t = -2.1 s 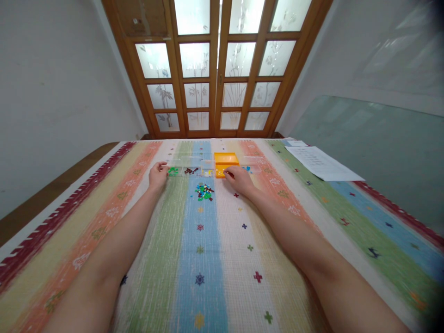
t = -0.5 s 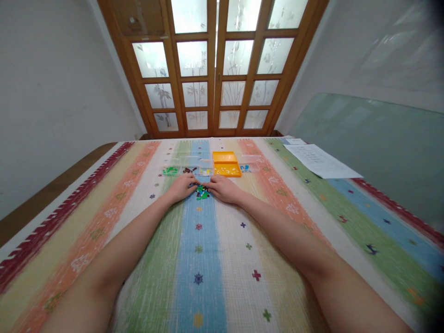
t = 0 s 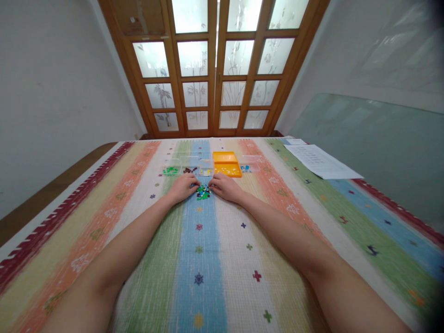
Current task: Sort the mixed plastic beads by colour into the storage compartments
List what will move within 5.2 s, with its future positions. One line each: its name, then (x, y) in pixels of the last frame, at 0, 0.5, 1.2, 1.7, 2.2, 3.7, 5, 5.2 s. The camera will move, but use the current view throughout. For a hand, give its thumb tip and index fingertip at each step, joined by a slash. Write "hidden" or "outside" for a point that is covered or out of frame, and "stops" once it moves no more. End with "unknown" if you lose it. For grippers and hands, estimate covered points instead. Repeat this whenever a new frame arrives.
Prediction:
small white bead: (210, 186) (213, 179) (228, 168) (229, 166) hidden hidden hidden hidden
left hand: (198, 187)/(200, 188) (198, 186)/(199, 187) (205, 188)/(207, 188) (209, 192)/(212, 192) (208, 190)/(212, 190) (190, 175)/(194, 172) (204, 186)/(206, 186) (203, 185)/(206, 186)
right hand: (210, 188)/(209, 188) (215, 181)/(213, 181) (229, 170)/(227, 170) (231, 170)/(228, 169) (230, 170)/(227, 169) (218, 182)/(217, 181) (215, 185)/(208, 184) (215, 185)/(210, 186)

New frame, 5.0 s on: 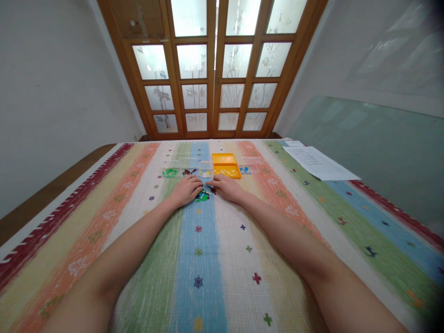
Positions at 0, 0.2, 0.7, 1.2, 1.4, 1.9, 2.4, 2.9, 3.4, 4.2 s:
small blue bead: hidden hidden hidden hidden (210, 184) (215, 180) (242, 165) (243, 166) hidden hidden
small dark brown bead: hidden hidden hidden hidden hidden hidden hidden (198, 186) (197, 185) (186, 172)
left hand: (203, 188)/(206, 188) (203, 187)/(205, 188) (205, 187)/(209, 188) (197, 184)/(202, 183) (193, 183)/(198, 183) (195, 184)/(199, 184) (195, 186)/(199, 184) (197, 188)/(200, 188) (197, 188)/(199, 188) (186, 175)/(187, 175)
right hand: (214, 186)/(207, 185) (214, 187)/(210, 187) (224, 175)/(223, 175) (215, 185)/(212, 184) (212, 188)/(209, 187) (217, 184)/(216, 184) (244, 165)/(244, 166) (246, 166)/(245, 167) (242, 167)/(241, 169) (237, 169)/(235, 170)

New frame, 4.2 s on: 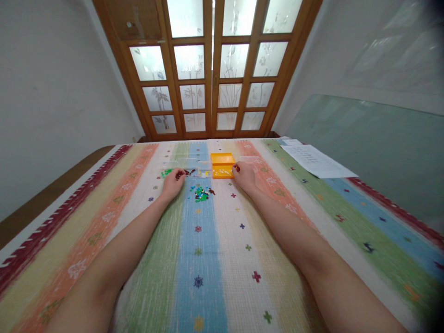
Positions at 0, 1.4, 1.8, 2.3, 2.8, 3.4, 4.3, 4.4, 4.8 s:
left hand: (185, 176)/(186, 175) (184, 175)/(186, 169) (185, 176)/(188, 171) (185, 179)/(190, 172) (189, 180)/(194, 176) stops
right hand: (235, 168)/(234, 170) (228, 172)/(226, 173) (214, 194)/(216, 193) (216, 192)/(215, 192) (213, 189)/(209, 189) (211, 191)/(207, 191) (216, 190)/(212, 192) stops

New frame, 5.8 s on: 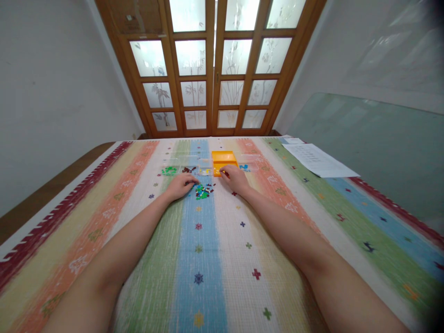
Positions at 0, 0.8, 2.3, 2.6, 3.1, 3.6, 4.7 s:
small blue bead: hidden (214, 177) (244, 162) hidden hidden hidden hidden
left hand: (194, 184)/(200, 184) (199, 187)/(201, 187) (191, 185)/(194, 186) (192, 186)/(194, 186) (191, 186)/(194, 187) (193, 185)/(193, 187) (203, 188)/(203, 189)
right hand: (222, 173)/(220, 174) (215, 180)/(214, 181) (246, 160)/(245, 165) (239, 163)/(239, 168) (232, 167)/(233, 171) (221, 176)/(222, 178) (218, 179)/(219, 182)

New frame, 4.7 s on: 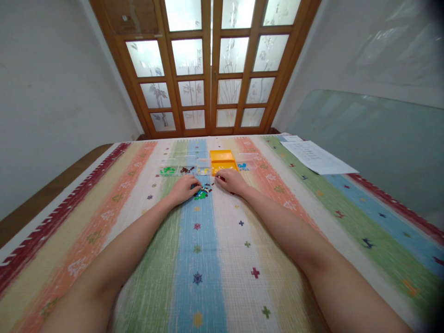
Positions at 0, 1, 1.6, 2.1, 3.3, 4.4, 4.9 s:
small green bead: (201, 186) (166, 167) hidden hidden hidden hidden hidden
left hand: (201, 188)/(201, 189) (167, 168)/(167, 167) (174, 171)/(175, 170) (197, 182)/(199, 183) (189, 178)/(193, 174) (189, 178)/(193, 175) (194, 182)/(198, 181)
right hand: (216, 179)/(218, 181) (215, 180)/(215, 182) (212, 190)/(210, 190) (210, 185)/(211, 186) (211, 180)/(211, 183) (209, 191)/(204, 191) (211, 189)/(208, 190)

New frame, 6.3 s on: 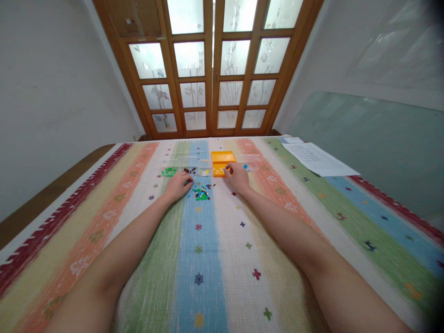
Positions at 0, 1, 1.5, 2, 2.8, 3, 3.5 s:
small green bead: (193, 180) (191, 182) (173, 170) (167, 168) hidden hidden hidden
small blue bead: hidden hidden hidden (208, 184) (216, 175) (235, 163) (242, 162)
left hand: (192, 183)/(193, 183) (191, 184)/(191, 183) (174, 173)/(175, 171) (169, 172)/(169, 168) (180, 175)/(182, 171) (182, 176)/(184, 173) (191, 181)/(194, 179)
right hand: (226, 170)/(226, 171) (215, 179)/(213, 180) (210, 188)/(208, 188) (209, 189)/(206, 187) (220, 178)/(218, 178) (236, 166)/(234, 166) (244, 162)/(244, 164)

